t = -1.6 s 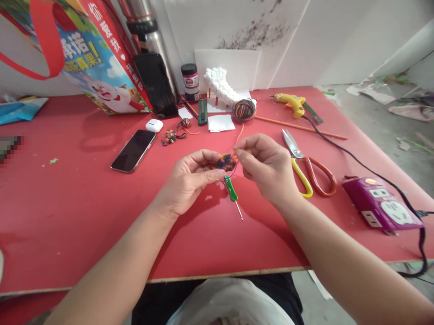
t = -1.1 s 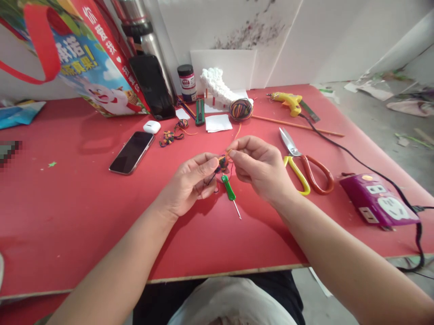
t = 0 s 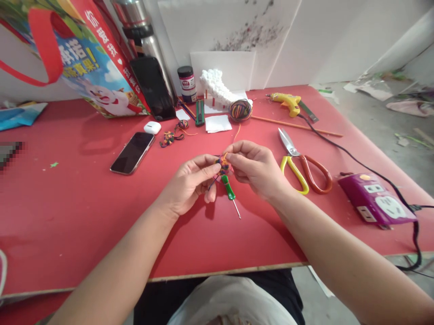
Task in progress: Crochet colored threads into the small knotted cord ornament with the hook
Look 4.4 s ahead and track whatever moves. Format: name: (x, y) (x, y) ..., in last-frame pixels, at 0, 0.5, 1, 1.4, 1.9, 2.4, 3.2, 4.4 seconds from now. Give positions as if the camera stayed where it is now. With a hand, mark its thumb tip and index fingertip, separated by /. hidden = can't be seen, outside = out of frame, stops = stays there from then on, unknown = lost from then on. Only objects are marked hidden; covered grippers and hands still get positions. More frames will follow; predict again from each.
small multicolored knotted cord ornament: (223, 165) (217, 163) (218, 165) (220, 169) (221, 169) (217, 167) (217, 166) (218, 174)
left hand: (227, 166)/(222, 169) (220, 165)/(215, 163) (220, 158)/(215, 166) (225, 173)/(221, 166) (225, 175)/(219, 168) (229, 174)/(220, 155) (225, 168)/(214, 166) (223, 172)/(216, 174)
right hand: (221, 156)/(227, 157) (221, 161)/(227, 162) (219, 163)/(224, 161) (221, 163)/(224, 162) (224, 157)/(229, 158) (217, 161)/(222, 161) (217, 162)/(219, 164) (219, 168)/(216, 170)

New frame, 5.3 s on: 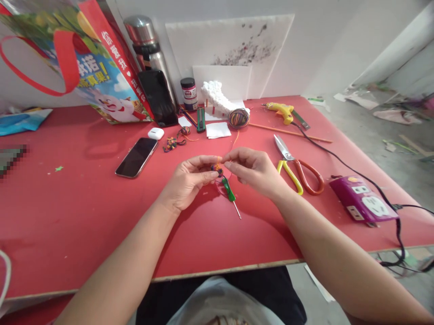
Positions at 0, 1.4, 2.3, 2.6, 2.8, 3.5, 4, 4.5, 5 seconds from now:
small multicolored knotted cord ornament: (218, 170) (222, 172) (218, 172) (216, 171) (215, 172) (219, 173) (209, 163) (203, 164) (216, 165)
green-handled crochet hook: (229, 191) (229, 191) (229, 191) (229, 191) (229, 191) (229, 191) (232, 191) (251, 191) (251, 156)
left hand: (222, 176)/(218, 160) (226, 169)/(222, 168) (218, 164)/(216, 164) (214, 162)/(212, 162) (216, 162)/(215, 163) (220, 169)/(216, 164) (198, 154)/(200, 153) (200, 156)/(199, 153) (207, 150)/(213, 156)
right hand: (225, 164)/(223, 166) (226, 160)/(224, 161) (211, 179)/(221, 176) (216, 162)/(225, 171) (213, 171)/(220, 169) (219, 172)/(221, 167) (233, 192)/(237, 193) (254, 197)/(259, 202) (231, 139)/(229, 144)

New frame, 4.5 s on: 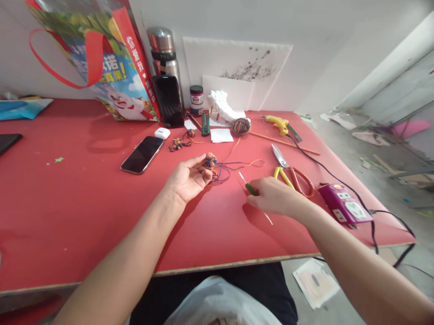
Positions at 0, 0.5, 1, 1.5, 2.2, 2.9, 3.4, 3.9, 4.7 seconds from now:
small multicolored knotted cord ornament: (210, 163) (225, 164) (227, 160) (229, 164) (234, 164) (236, 167) (229, 167) (236, 162) (227, 163)
green-handled crochet hook: (253, 191) (259, 158) (245, 160) (250, 161) (250, 161) (253, 158) (246, 163) (255, 157) (246, 163)
left hand: (208, 156)/(208, 153) (219, 149)/(222, 156) (222, 151)/(223, 155) (229, 159)/(234, 156) (213, 155)/(214, 155) (225, 164)/(232, 162) (227, 157)/(228, 155) (226, 151)/(221, 168) (236, 167)/(229, 146)
right hand: (254, 197)/(260, 202) (241, 142)/(237, 147) (227, 162)/(228, 156) (228, 158)/(234, 158) (233, 157)/(238, 160) (237, 157)/(241, 160) (228, 160)/(231, 163) (237, 153)/(243, 156) (229, 158)/(232, 162)

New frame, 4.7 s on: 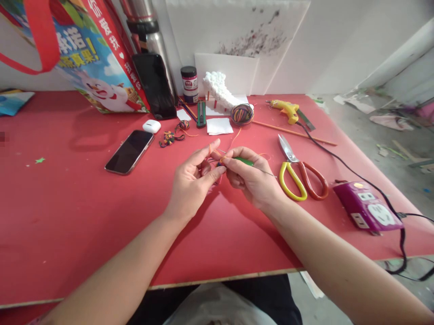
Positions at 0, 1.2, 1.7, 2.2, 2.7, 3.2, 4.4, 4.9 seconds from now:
small multicolored knotted cord ornament: (221, 163) (210, 165) (213, 165) (218, 165) (211, 165) (213, 164) (217, 171) (219, 172)
green-handled crochet hook: (244, 162) (242, 174) (243, 174) (247, 170) (242, 171) (243, 169) stops
left hand: (232, 168)/(223, 142) (217, 161)/(208, 147) (223, 164)/(210, 146) (226, 166)/(213, 140) (210, 145)/(200, 124) (217, 159)/(201, 122) (225, 166)/(194, 130) (226, 169)/(202, 129)
right hand: (222, 158)/(228, 161) (238, 167)/(227, 169) (222, 169)/(224, 170) (226, 164)/(220, 157) (221, 167)/(217, 162) (223, 167)/(215, 162) (221, 170)/(213, 167) (220, 165)/(214, 168)

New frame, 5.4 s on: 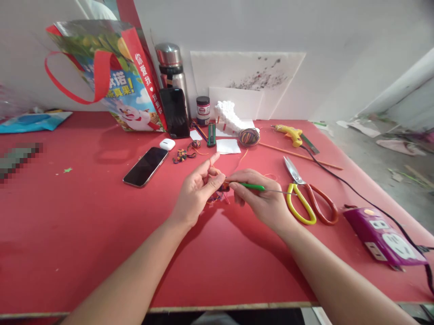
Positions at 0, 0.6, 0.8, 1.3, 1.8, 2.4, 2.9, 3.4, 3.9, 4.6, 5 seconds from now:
small multicolored knotted cord ornament: (224, 187) (221, 187) (224, 185) (226, 177) (220, 178) (225, 171) (227, 181) (230, 183) (227, 185) (230, 186) (233, 189)
green-handled crochet hook: (251, 187) (252, 187) (261, 186) (267, 182) (255, 187) (262, 186) (261, 194) (262, 194) (260, 190) (253, 185) (258, 184)
left hand: (228, 170)/(224, 154) (217, 165)/(220, 159) (225, 171)/(228, 173) (218, 167)/(219, 170) (227, 180)/(214, 174) (228, 175)/(220, 164) (230, 174)/(220, 166) (234, 184)/(225, 169) (231, 180)/(227, 173) (235, 182)/(231, 174) (237, 186)/(233, 180)
right hand: (230, 184)/(225, 184) (230, 183)/(224, 184) (237, 180)/(230, 183) (243, 174)/(237, 176) (235, 181)/(228, 184) (240, 178)/(233, 176) (238, 186)/(230, 182) (239, 184)/(230, 182) (239, 182)/(230, 183) (234, 192)/(229, 180) (238, 194)/(233, 182)

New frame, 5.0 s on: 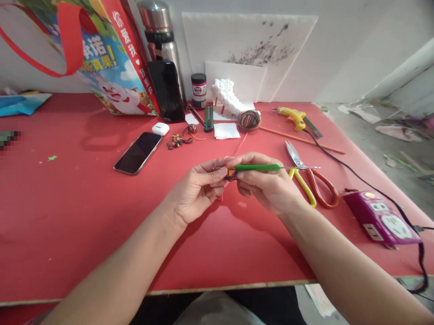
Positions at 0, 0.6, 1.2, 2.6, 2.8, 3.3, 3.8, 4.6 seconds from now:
left hand: (236, 170)/(231, 164) (235, 170)/(232, 158) (241, 176)/(238, 158) (231, 166)/(232, 155) (234, 168)/(230, 155) (232, 164)/(234, 158) (232, 168)/(229, 158) (230, 162)/(229, 162)
right hand: (236, 179)/(231, 167) (235, 173)/(234, 166) (240, 169)/(241, 166) (239, 164)/(233, 166) (237, 167)/(233, 160) (237, 168)/(240, 163) (233, 163)/(234, 163) (235, 170)/(233, 164)

